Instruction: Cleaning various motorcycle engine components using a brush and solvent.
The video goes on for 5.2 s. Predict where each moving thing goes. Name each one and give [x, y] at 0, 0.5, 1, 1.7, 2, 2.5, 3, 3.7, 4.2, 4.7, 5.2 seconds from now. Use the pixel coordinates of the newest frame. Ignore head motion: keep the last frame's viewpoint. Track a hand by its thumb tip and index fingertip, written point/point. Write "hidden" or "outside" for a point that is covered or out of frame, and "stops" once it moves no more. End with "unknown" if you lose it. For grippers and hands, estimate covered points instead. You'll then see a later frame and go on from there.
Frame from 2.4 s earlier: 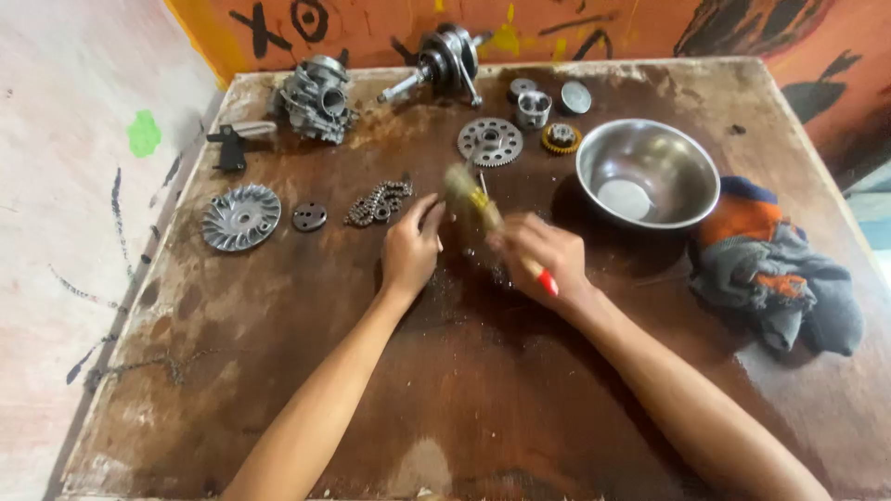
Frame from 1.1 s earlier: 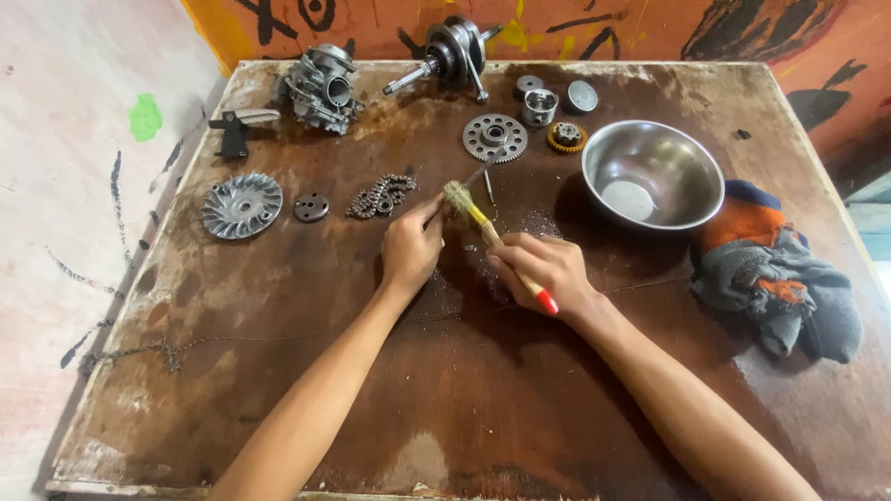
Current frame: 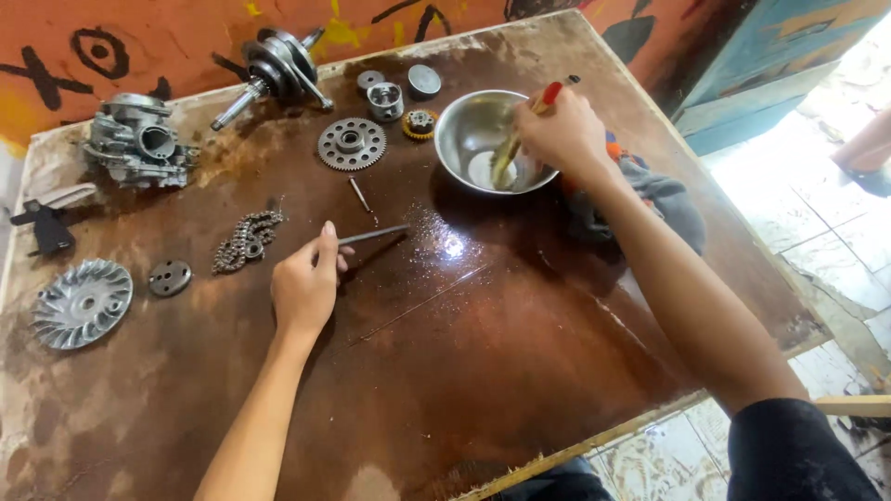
wooden paintbrush with red tip: [525, 129] [395, 210] [382, 222] [385, 222] [384, 217] [382, 213] [375, 229] [377, 250] [383, 255] [396, 223] [394, 219]
long thin metal rod: [368, 237] [333, 207] [322, 207] [326, 212] [332, 202] [326, 199] [315, 206] [334, 189] [340, 193] [337, 210] [331, 207]
left hand: [332, 229]/[346, 252] [306, 219]/[337, 225] [306, 217]/[332, 237] [323, 222]/[336, 218] [333, 222]/[336, 218] [325, 221]/[328, 217] [315, 225]/[314, 205] [313, 236]/[314, 207] [319, 237]/[321, 215] [326, 223]/[338, 231] [328, 227]/[324, 215]
right hand: [519, 106]/[530, 119] [390, 209]/[393, 209] [380, 233]/[380, 229] [379, 254]/[373, 249] [378, 245]/[374, 236] [375, 245]/[372, 237] [378, 259]/[366, 239] [383, 264]/[386, 257] [389, 249]/[404, 255] [395, 220]/[404, 221] [395, 227]/[404, 233]

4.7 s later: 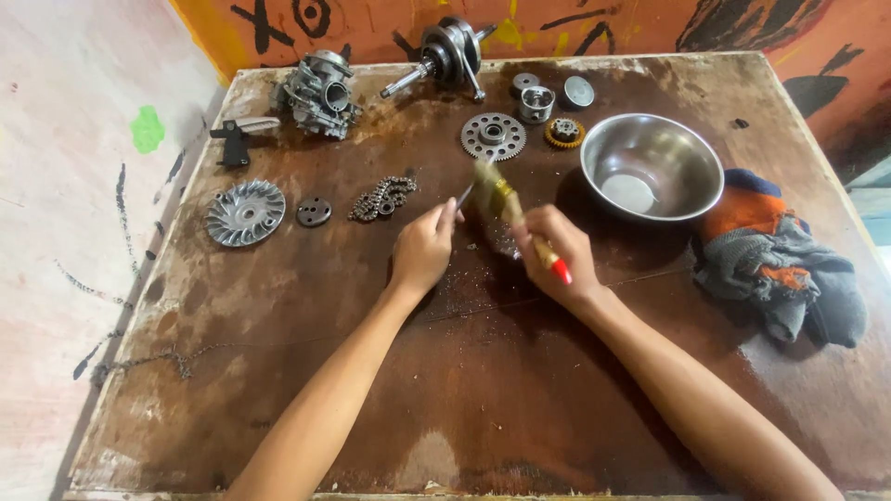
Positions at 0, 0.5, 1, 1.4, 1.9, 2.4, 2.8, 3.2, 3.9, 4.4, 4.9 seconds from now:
wooden paintbrush with red tip: [521, 223] [522, 218] [519, 223] [519, 226] [523, 219] [524, 226] [538, 207] [502, 252] [502, 227] [520, 217] [509, 233]
long thin metal rod: [464, 198] [459, 194] [453, 205] [459, 199] [462, 196] [476, 177] [470, 190] [475, 180] [453, 165] [450, 199] [459, 189]
left hand: [452, 206]/[456, 217] [452, 210]/[450, 199] [451, 211]/[447, 197] [447, 207]/[451, 224] [450, 207]/[454, 211] [451, 206]/[451, 200] [457, 208]/[459, 207] [448, 217]/[450, 200] [427, 232]/[446, 194] [446, 203]/[443, 196] [448, 212]/[451, 212]
right hand: [520, 219]/[529, 223] [520, 226]/[527, 233] [519, 249]/[521, 250] [521, 222]/[528, 229] [521, 233]/[528, 236] [529, 227]/[538, 237] [537, 217]/[542, 224] [516, 249]/[522, 252] [505, 251]/[509, 242] [525, 226]/[530, 214] [507, 247]/[515, 246]

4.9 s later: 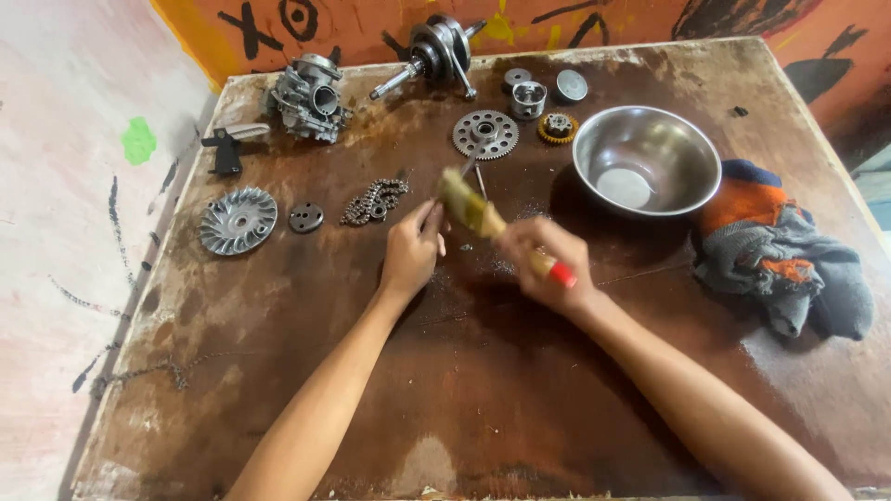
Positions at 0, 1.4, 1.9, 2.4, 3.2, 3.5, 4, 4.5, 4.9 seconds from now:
wooden paintbrush with red tip: [503, 230] [493, 241] [497, 236] [512, 211] [516, 205] [512, 206] [517, 206] [505, 221] [520, 195]
right hand: [500, 243]/[509, 242] [489, 260]/[496, 256] [508, 232]/[515, 233] [513, 216]/[521, 215] [516, 213]/[524, 213] [515, 211]/[521, 210] [513, 218]/[521, 220] [503, 232]/[510, 240] [522, 206]/[530, 205]

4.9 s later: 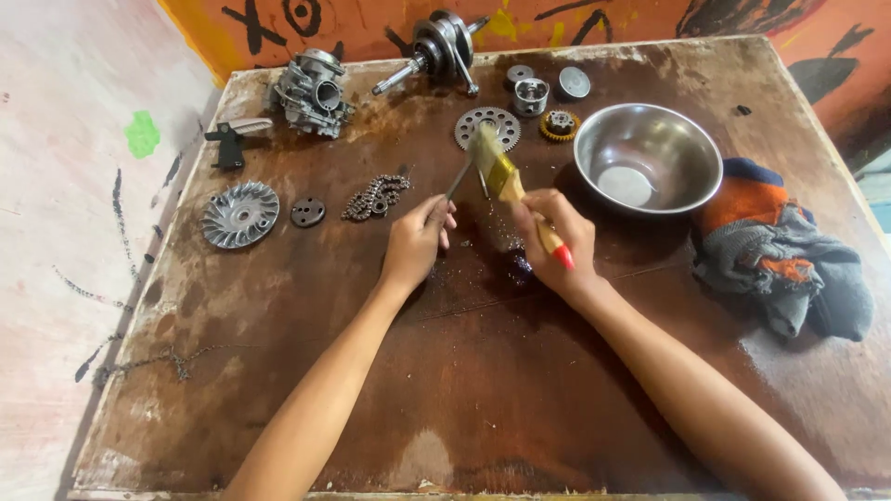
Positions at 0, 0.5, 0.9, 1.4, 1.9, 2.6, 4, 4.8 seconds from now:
wooden paintbrush with red tip: [519, 196] [515, 204] [505, 218] [524, 197] [519, 209] [491, 249] [498, 228] [512, 209]
left hand: [447, 203]/[456, 210] [446, 204]/[448, 201] [443, 204]/[441, 193] [450, 205]/[451, 203] [443, 202]/[444, 186] [427, 203]/[433, 195] [428, 196]/[443, 218] [440, 204]/[439, 198]
right hand: [522, 207]/[529, 207] [514, 215]/[522, 218] [512, 215]/[520, 219] [528, 203]/[533, 205] [512, 223]/[519, 227] [500, 241]/[508, 242] [509, 218]/[513, 220] [512, 212]/[523, 211]

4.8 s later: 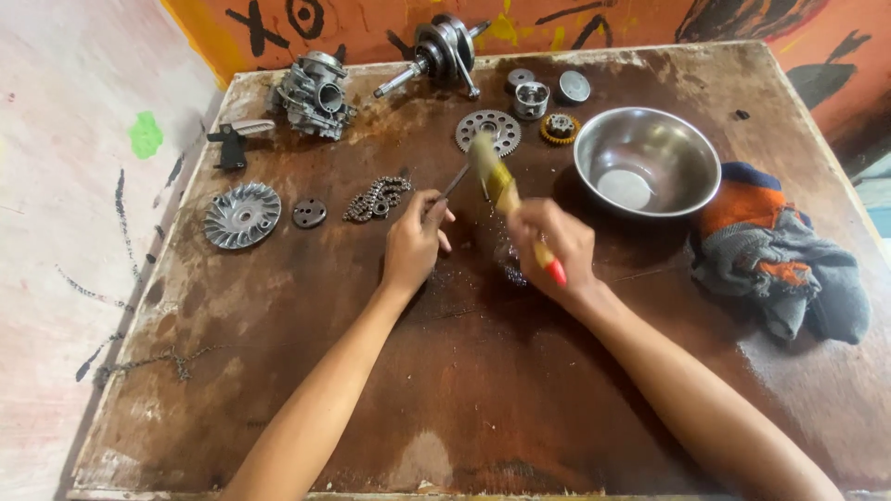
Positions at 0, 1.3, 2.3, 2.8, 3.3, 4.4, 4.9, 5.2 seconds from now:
wooden paintbrush with red tip: [515, 209] [505, 225] [505, 229] [514, 201] [502, 230] [507, 113] [372, 125] [291, 166]
long thin metal rod: [452, 184] [465, 177] [448, 194] [453, 180] [472, 172] [413, 119] [431, 117] [441, 117]
left hand: [444, 203]/[442, 198] [432, 197]/[444, 228] [434, 197]/[447, 200] [438, 196]/[453, 204] [439, 196]/[451, 195] [401, 126]/[408, 132] [357, 159]/[359, 153] [231, 195]/[217, 186]
right hand: [516, 212]/[526, 211] [500, 237]/[506, 242] [508, 226]/[514, 229] [510, 212]/[516, 212] [494, 248]/[503, 242] [435, 123]/[438, 95] [376, 136]/[366, 116] [277, 178]/[300, 164]

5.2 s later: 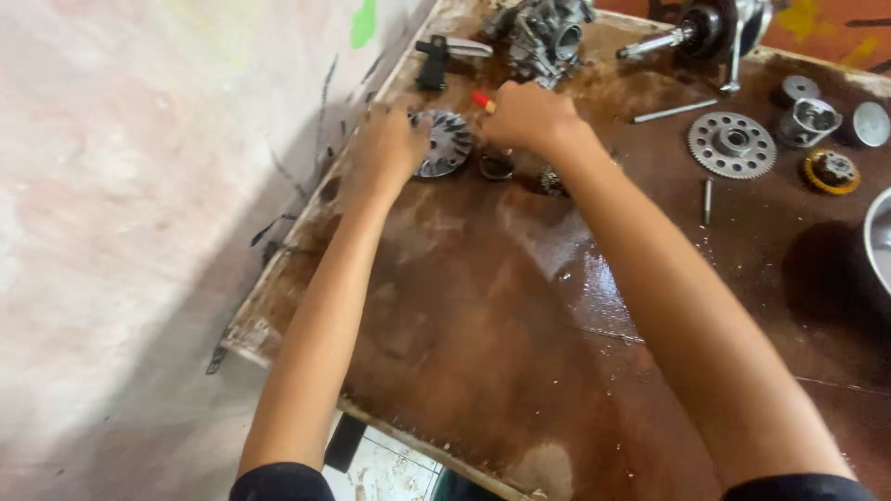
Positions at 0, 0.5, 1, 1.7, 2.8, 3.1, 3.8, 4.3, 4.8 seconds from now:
wooden paintbrush with red tip: [498, 110] [513, 156] [783, 268] outside [801, 289] [805, 293] [781, 316] [774, 315] [762, 306]
finned aluminium pulley disc: [434, 143] [424, 130] [692, 170] [713, 248] [707, 237] [700, 240] [692, 229] [688, 225] [703, 233]
left hand: [428, 120]/[416, 105] [405, 123]/[389, 96] [654, 137]/[713, 128] [658, 192]/[735, 181] [672, 195]/[743, 207] [666, 201]/[732, 219] [648, 189]/[733, 205] [654, 193]/[729, 204] [673, 197]/[736, 215]
right hand: [482, 120]/[505, 110] [452, 126]/[479, 146] [767, 173]/[731, 240] outside [816, 280]/[815, 300] [817, 285]/[820, 304] [786, 299]/[786, 311] [772, 296]/[775, 309] [759, 288]/[766, 298]

